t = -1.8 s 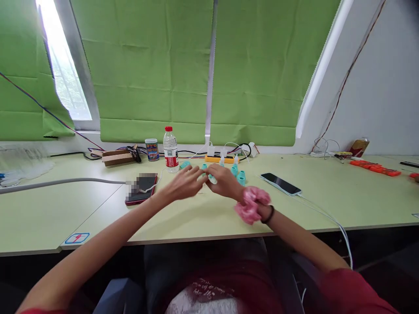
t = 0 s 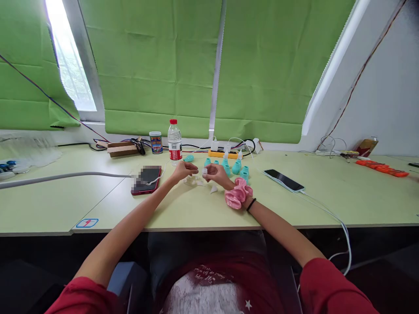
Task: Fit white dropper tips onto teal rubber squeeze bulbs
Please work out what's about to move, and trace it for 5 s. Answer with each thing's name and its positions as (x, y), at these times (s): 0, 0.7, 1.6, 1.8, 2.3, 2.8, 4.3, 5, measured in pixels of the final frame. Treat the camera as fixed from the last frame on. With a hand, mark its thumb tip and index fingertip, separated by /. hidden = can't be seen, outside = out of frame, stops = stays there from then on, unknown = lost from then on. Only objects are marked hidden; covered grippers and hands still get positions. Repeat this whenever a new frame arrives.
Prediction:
teal rubber squeeze bulb: (227, 171) (227, 171) (227, 171) (227, 171) (227, 171) (227, 171) (227, 171) (215, 171)
left hand: (199, 172)/(198, 171) (199, 174)/(200, 170) (202, 176)/(203, 173) (202, 175)/(203, 173) (202, 174)/(203, 173) (200, 176)/(205, 175) (200, 168)/(200, 167) (200, 166)/(201, 167)
right hand: (203, 178)/(204, 173) (213, 185)/(211, 185) (223, 189)/(220, 186) (223, 188)/(220, 184) (224, 187)/(222, 184) (226, 186)/(223, 186) (221, 162)/(226, 157) (212, 173)/(213, 167)

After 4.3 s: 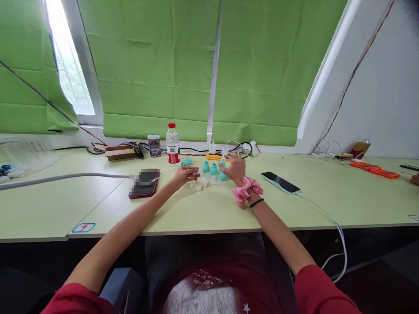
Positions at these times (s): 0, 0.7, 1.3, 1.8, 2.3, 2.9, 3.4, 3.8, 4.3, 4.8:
teal rubber squeeze bulb: (223, 175) (212, 174) (210, 174) (211, 176) (214, 175) (219, 173) (214, 174) (212, 174) stops
white dropper tip: (198, 174) (198, 173) (198, 173) (201, 174) (205, 176) (212, 166) (205, 173) (204, 172) (202, 172) (205, 170)
left hand: (198, 171)/(198, 170) (197, 169)/(199, 170) (198, 170)/(200, 170) (203, 174)/(204, 173) (207, 180)/(209, 177) (206, 177)/(204, 179) (199, 168)/(198, 165) (198, 168)/(197, 170) (198, 168)/(196, 169) (199, 165)/(201, 166)
right hand: (218, 165)/(223, 160) (210, 176)/(211, 170) (207, 177)/(208, 171) (207, 178)/(208, 174) unknown

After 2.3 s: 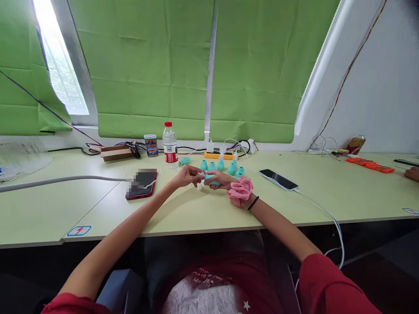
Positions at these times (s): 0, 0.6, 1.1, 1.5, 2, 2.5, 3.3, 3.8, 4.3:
teal rubber squeeze bulb: (212, 173) (216, 172) (212, 172) (210, 173) (208, 174) (210, 175) (226, 176) hidden hidden
white dropper tip: (203, 175) (210, 165) (203, 172) (202, 171) (200, 171) (203, 168) hidden hidden hidden
left hand: (205, 178)/(207, 176) (204, 176)/(202, 178) (196, 167)/(196, 164) (196, 167)/(194, 168) (195, 167)/(193, 168) (196, 164)/(199, 164) (201, 184)/(203, 177) (191, 181)/(192, 174) (195, 185)/(199, 183)

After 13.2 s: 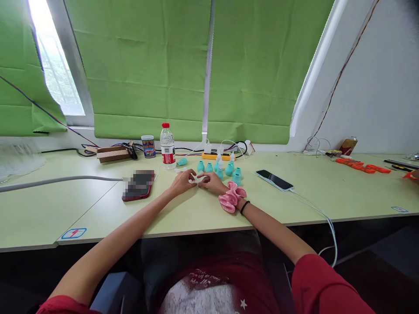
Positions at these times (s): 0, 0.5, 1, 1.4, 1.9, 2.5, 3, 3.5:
teal rubber squeeze bulb: (236, 178) (236, 178) (236, 178) (236, 178) (235, 177) (210, 184) (209, 186) (214, 190)
left hand: (197, 184)/(197, 176) (197, 185)/(198, 180) (196, 187)/(197, 182) (196, 188)/(199, 183) (195, 184)/(200, 177) (199, 179)/(199, 176) (203, 183)/(203, 182) (204, 186)/(204, 184)
right hand: (199, 185)/(196, 178) (200, 186)/(197, 180) (200, 188)/(198, 182) (215, 179)/(214, 173) (231, 181)/(236, 178) (205, 185)/(207, 183) (205, 188)/(206, 189) (203, 186)/(206, 192)

